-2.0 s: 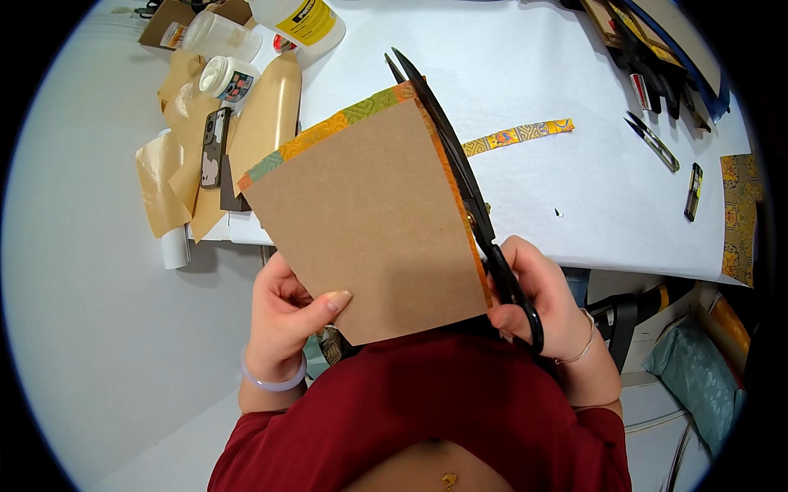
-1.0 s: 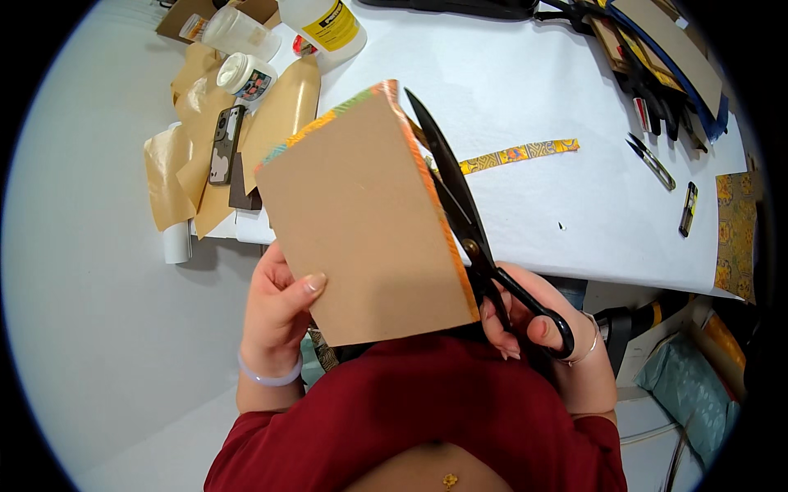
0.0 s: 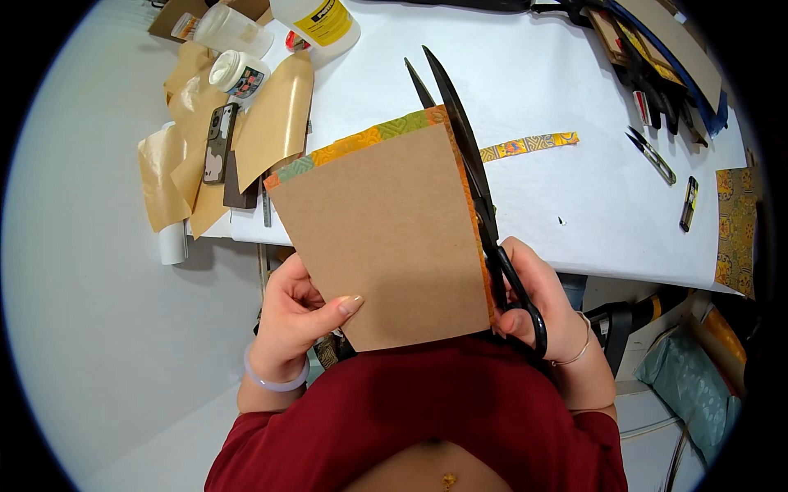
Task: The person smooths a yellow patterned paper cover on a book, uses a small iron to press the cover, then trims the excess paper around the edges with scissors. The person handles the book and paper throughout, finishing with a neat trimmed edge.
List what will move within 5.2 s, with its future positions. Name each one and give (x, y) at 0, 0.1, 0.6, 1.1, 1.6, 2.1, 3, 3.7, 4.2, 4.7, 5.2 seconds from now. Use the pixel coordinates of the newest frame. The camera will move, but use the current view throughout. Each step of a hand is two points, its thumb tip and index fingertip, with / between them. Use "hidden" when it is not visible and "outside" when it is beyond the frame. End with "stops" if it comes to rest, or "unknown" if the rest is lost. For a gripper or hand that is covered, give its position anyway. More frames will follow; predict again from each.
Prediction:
brown book with patterned paper cover: (384, 234) (384, 234) (384, 233) (379, 218) (357, 172) (268, 170) (295, 189) (292, 186) (289, 187) stops
large black scissors: (486, 224) (486, 224) (485, 223) (487, 206) (481, 207) (455, 247) (458, 246) stops
patterned paper strip: hidden hidden (483, 170) (474, 173) (455, 171) (390, 159) (437, 207) stops
patterned paper strip: (351, 139) (350, 139) (351, 139) (385, 116) (388, 95) (296, 85) (350, 106) (343, 103) stops
left hand: (352, 304)/(347, 247) (353, 303)/(347, 247) (353, 301)/(347, 244) (323, 252)/(338, 216) (300, 221)/(322, 197) (218, 229)/(235, 199) (212, 247)/(219, 211) (209, 248)/(215, 209) (203, 253)/(211, 211) (198, 257)/(208, 216) (196, 258)/(208, 218)
right hand: (499, 329)/(497, 285) (494, 328)/(497, 285) (490, 317)/(496, 285) (514, 284)/(506, 282) (508, 283)/(500, 279) (517, 322)/(488, 313) (482, 352)/(489, 306) (478, 357)/(495, 305) (476, 357)/(498, 304) (475, 359)/(503, 306) (474, 359)/(508, 305)

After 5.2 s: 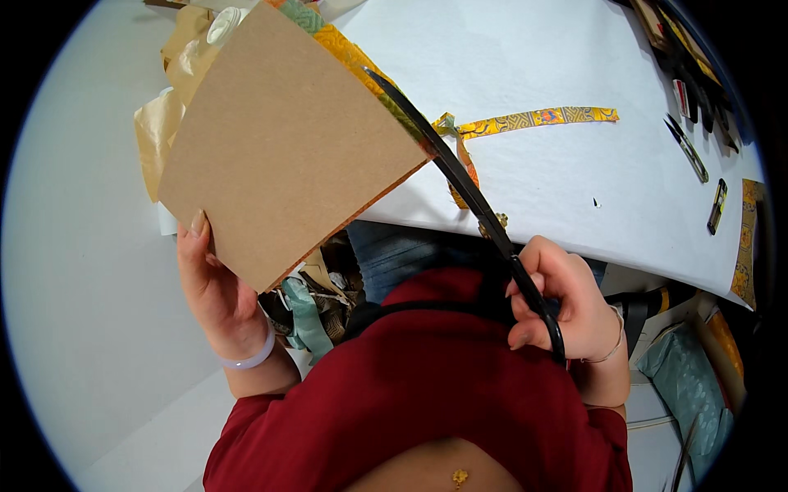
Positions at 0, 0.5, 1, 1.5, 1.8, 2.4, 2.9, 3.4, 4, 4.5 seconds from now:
brown book with patterned paper cover: (288, 148) (289, 147) (269, 137) (309, 152) (313, 154) (312, 153) (312, 150) (233, 136) (325, 165) (336, 168)
large black scissors: (489, 221) (490, 221) (487, 239) (493, 230) (495, 224) (496, 221) (495, 216) (506, 232) (497, 228) (509, 224)
patterned paper strip: (351, 52) (351, 51) (316, 49) (379, 66) (385, 57) (382, 49) (383, 44) (374, 38) (432, 86) (434, 90)
left hand: (188, 231)/(201, 185) (187, 230)/(201, 185) (193, 216)/(210, 174) (198, 232)/(215, 185) (204, 237)/(210, 183) (201, 244)/(210, 184) (200, 245)/(210, 186) (187, 221)/(205, 180) (214, 250)/(224, 187) (222, 251)/(230, 191)
right hand: (495, 348)/(535, 291) (496, 344)/(532, 290) (546, 362)/(521, 304) (540, 368)/(525, 300) (526, 366)/(529, 296) (502, 356)/(528, 294) (494, 343)/(531, 292) (571, 363)/(521, 302) (540, 373)/(520, 298) (530, 373)/(523, 292)

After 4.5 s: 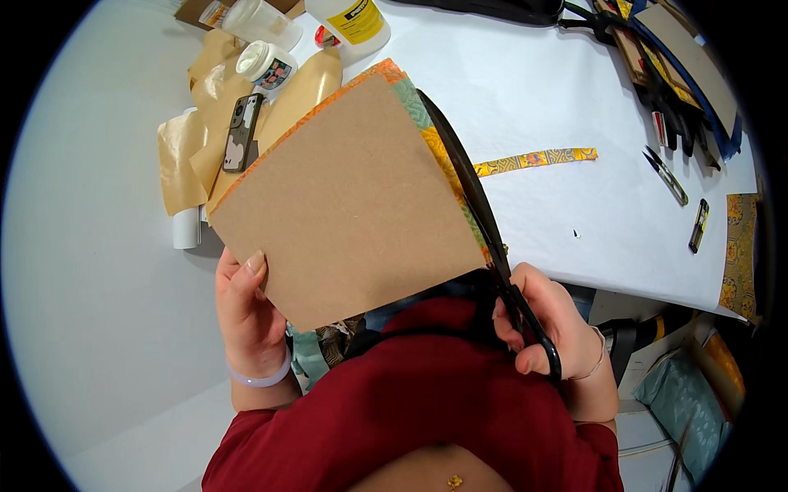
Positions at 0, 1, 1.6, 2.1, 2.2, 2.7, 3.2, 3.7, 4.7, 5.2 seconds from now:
brown book with patterned paper cover: (350, 202) (352, 198) (350, 197) (289, 170) (303, 175) (359, 210) (377, 216) (376, 214) (358, 205) (392, 234)
large black scissors: (495, 252) (496, 250) (495, 249) (507, 248) (492, 258) (502, 251) (507, 245) (506, 244) (491, 258) (513, 242)
patterned paper strip: (436, 138) (431, 133) (427, 129) (394, 74) (411, 89) (448, 147) (450, 125) (444, 116) (410, 104) (417, 124)
left hand: (246, 263)/(254, 213) (251, 262)/(259, 216) (249, 265)/(256, 219) (212, 244)/(240, 201) (220, 239)/(240, 204) (255, 263)/(267, 220) (267, 270)/(279, 219) (271, 269)/(279, 224) (259, 256)/(274, 215) (291, 276)/(302, 238)
right hand: (513, 378)/(509, 313) (497, 370)/(518, 309) (485, 357)/(516, 311) (561, 353)/(512, 312) (544, 362)/(507, 319) (524, 373)/(512, 312) (503, 369)/(515, 303) (496, 361)/(519, 306) (541, 365)/(502, 322) (528, 360)/(516, 304)

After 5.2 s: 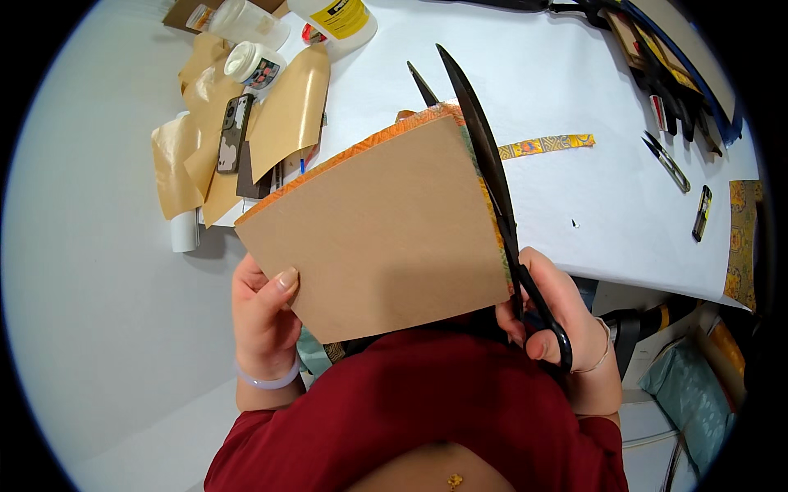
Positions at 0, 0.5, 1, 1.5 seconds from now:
right hand: (525, 357)/(514, 298) (505, 358)/(516, 294) (499, 345)/(518, 293) (491, 332)/(514, 289)

